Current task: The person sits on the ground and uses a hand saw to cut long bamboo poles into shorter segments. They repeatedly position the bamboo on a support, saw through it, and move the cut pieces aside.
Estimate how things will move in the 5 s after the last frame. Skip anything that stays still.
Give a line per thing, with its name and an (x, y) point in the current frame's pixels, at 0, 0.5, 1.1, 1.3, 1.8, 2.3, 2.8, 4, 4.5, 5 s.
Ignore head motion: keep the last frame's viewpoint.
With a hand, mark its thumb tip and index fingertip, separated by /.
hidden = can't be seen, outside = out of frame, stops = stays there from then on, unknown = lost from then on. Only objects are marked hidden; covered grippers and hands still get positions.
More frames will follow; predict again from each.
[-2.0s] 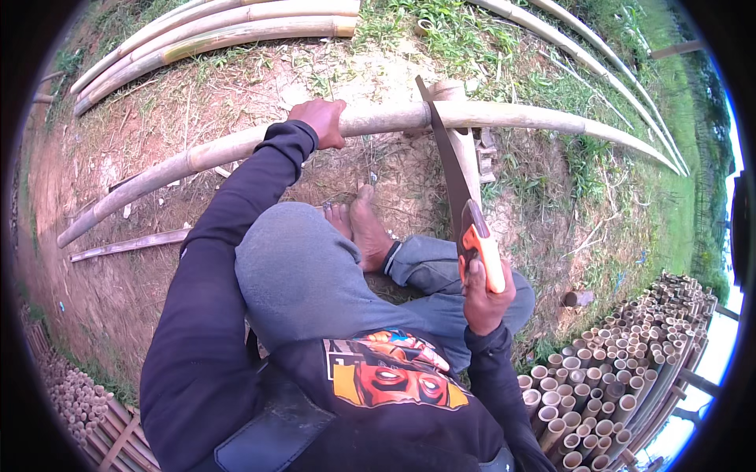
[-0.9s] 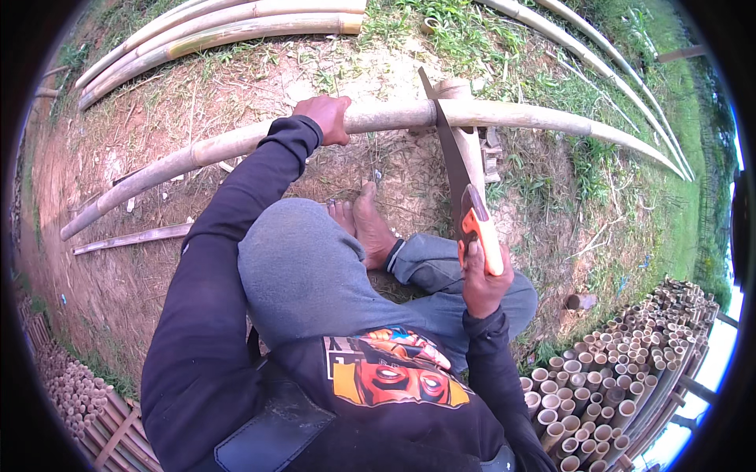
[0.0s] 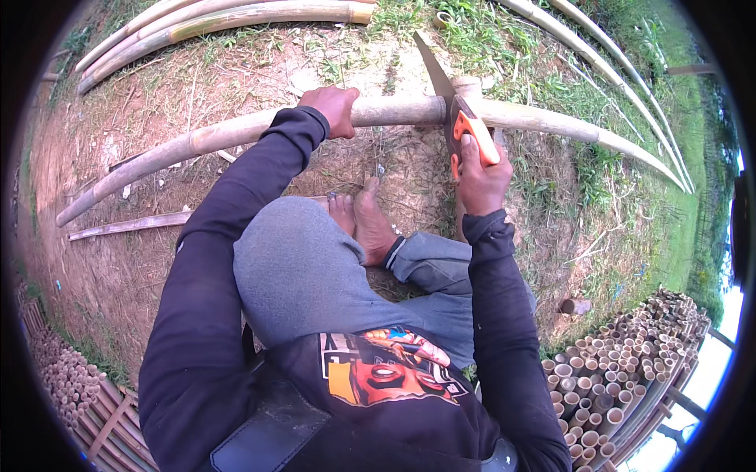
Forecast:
hand saw with orange handle: (452, 106) (459, 136) (452, 108) (457, 143) (451, 124) (450, 111) (448, 105) (449, 126) (448, 117) (463, 143)
left hand: (348, 131)/(348, 103) (348, 131)/(348, 105) (348, 131)/(350, 100) (347, 131)/(348, 103) (346, 131)/(347, 102) (347, 133)/(349, 102) (346, 132)/(347, 102) (347, 131)/(350, 101) (346, 137)/(346, 110) (343, 145)/(344, 116)
right hand: (464, 145)/(466, 148) (472, 185)/(475, 187) (461, 150)/(463, 150) (465, 204)/(468, 201) (456, 175)/(460, 173) (454, 150)/(459, 148) (451, 145)/(458, 144) (454, 179)/(461, 176) (451, 167)/(457, 165) (487, 203)/(488, 199)

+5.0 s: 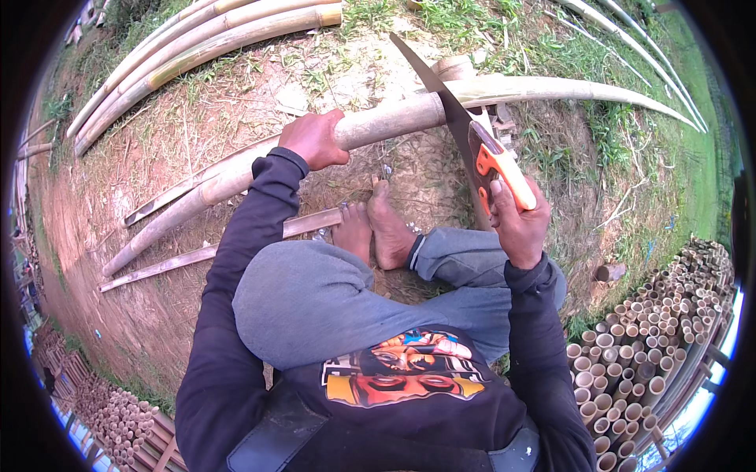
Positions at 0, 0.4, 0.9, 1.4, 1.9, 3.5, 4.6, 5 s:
hand saw with orange handle: (463, 130) (456, 124) (446, 143) (422, 152) stops
long bamboo pole: (475, 92) (482, 92) (490, 93) (548, 87) (548, 87) (537, 97) (388, 95) (369, 110)
brownish bamboo segment: hidden hidden hidden (247, 224) (238, 236) (196, 83) stops
left hand: (341, 156)/(337, 125) (336, 153)/(335, 119) (323, 150)/(320, 113) (348, 226)/(354, 187) (205, 237)/(212, 241) (382, 147)/(376, 108) (95, 211)/(105, 202) (135, 225)/(143, 215)
right hand: (498, 191)/(500, 185) (478, 192)/(482, 181) (463, 215)/(469, 210) (436, 170)/(441, 154) (459, 186)/(447, 191) (454, 215)/(453, 210) (437, 235)/(437, 229) (441, 235)/(445, 226)

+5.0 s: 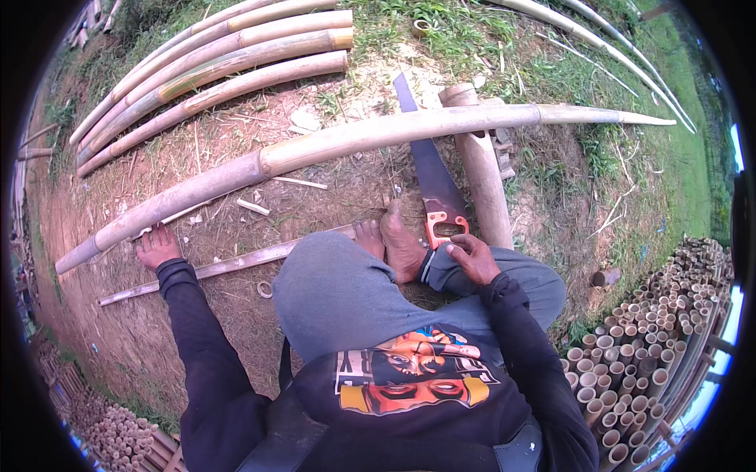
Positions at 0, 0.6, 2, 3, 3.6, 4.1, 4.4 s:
hand saw with orange handle: (432, 171) (432, 171) (432, 171) (418, 167) (506, 258) (476, 163) (473, 157)
long bamboo pole: (378, 132) (378, 132) (330, 117) (395, 127) stops
thin bamboo measuring strip: (242, 261) (203, 279) (151, 221) (267, 148) (264, 161) (267, 156) (270, 153)
left hand: (143, 238)/(151, 228) (296, 245)/(293, 229) (269, 160)/(248, 141) (316, 168)/(309, 115) (302, 168)/(302, 119) (304, 163)/(304, 115) (303, 163)/(304, 113)
right hand: (448, 249)/(450, 241) (355, 224)/(346, 206) (411, 122)/(400, 96) (442, 240)/(434, 230) (536, 327)/(541, 309) (498, 231)/(507, 208) (499, 219)/(506, 198)

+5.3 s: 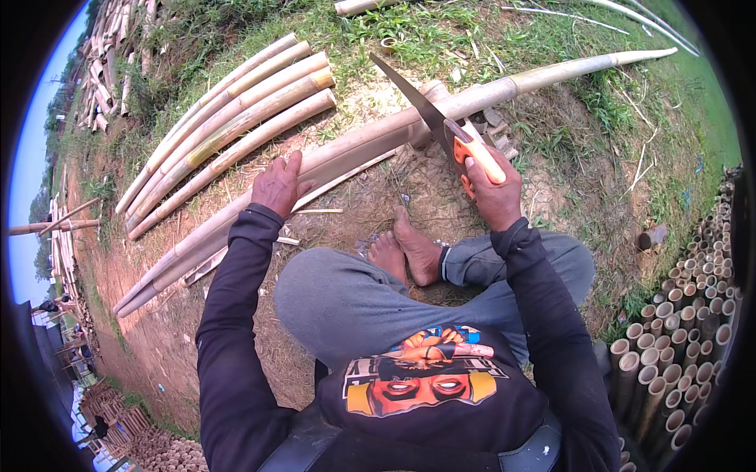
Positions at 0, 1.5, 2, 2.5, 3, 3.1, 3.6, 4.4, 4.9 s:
hand saw with orange handle: (441, 125) (448, 156) (430, 125) (422, 115) (419, 112) (431, 128) (422, 114) (422, 115) (479, 187)
thin bamboo measuring strip: (266, 203) (226, 360) stops
left hand: (310, 189)/(299, 158) (334, 181)/(324, 160) stops
right hand: (467, 162)/(473, 145) (491, 205)/(496, 182) (469, 171)/(474, 153) (462, 155)/(465, 138) (460, 145)/(463, 129) (472, 166)/(475, 148) (464, 150)/(465, 134) (460, 151)/(464, 136) (519, 249)/(521, 231)

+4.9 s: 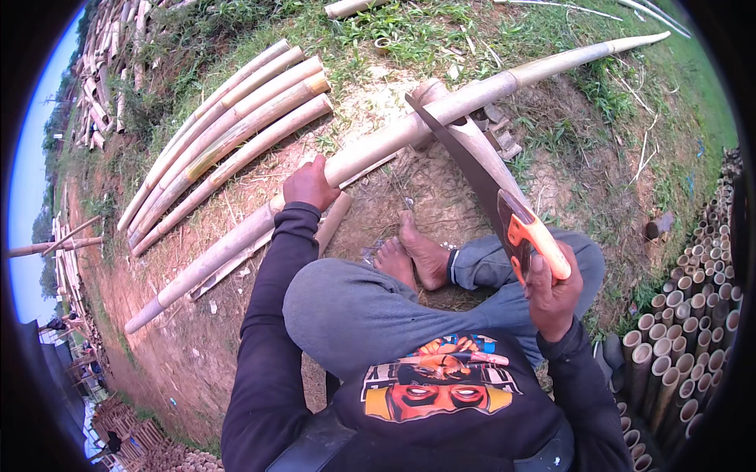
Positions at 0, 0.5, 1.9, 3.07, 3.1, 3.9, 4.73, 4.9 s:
hand saw with orange handle: (487, 189) (482, 185) (425, 109) (434, 125) (446, 140) (476, 189) (430, 122) (480, 200)
right hand: (530, 251)/(531, 231) (514, 236)/(516, 217) (447, 137)/(456, 128) (460, 157)/(468, 148) (476, 183)/(482, 172) (509, 240)/(512, 228) (459, 164)/(467, 157) (514, 260)/(520, 247)

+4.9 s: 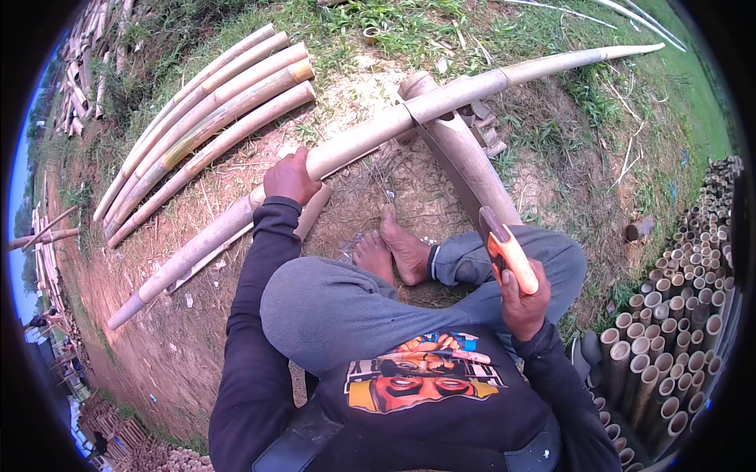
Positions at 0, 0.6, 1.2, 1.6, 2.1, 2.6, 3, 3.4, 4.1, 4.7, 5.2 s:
hand saw with orange handle: (469, 198) (467, 199) (450, 173) (458, 182) (423, 161) (413, 168) stops
long bamboo pole: (402, 118) (402, 118) (401, 119) (403, 116) (494, 73) (494, 73) (494, 73) (494, 73) (494, 73) (516, 77) (351, 135)
pale bamboo segment: hidden hidden hidden hidden (272, 207) (267, 269) (266, 274) (204, 176) (198, 143) stops
left hand: (316, 182)/(304, 159) (319, 184)/(305, 163) (325, 188)/(311, 166) (325, 190)/(311, 169) (314, 194)/(300, 174) (325, 239)/(300, 219) (247, 268)/(255, 272) (175, 188)/(183, 195) (354, 161)/(339, 136) (325, 188)/(313, 154) (176, 317)/(171, 314)
right hand: (498, 258)/(504, 246) (491, 259)/(499, 247) (472, 225)/(481, 216) (482, 243)/(491, 233) (449, 238)/(457, 219) (413, 218)/(399, 188) (426, 224)/(415, 196) (345, 130)/(325, 94) (446, 250)/(446, 230) (466, 192)/(469, 184) (313, 171)/(308, 177)

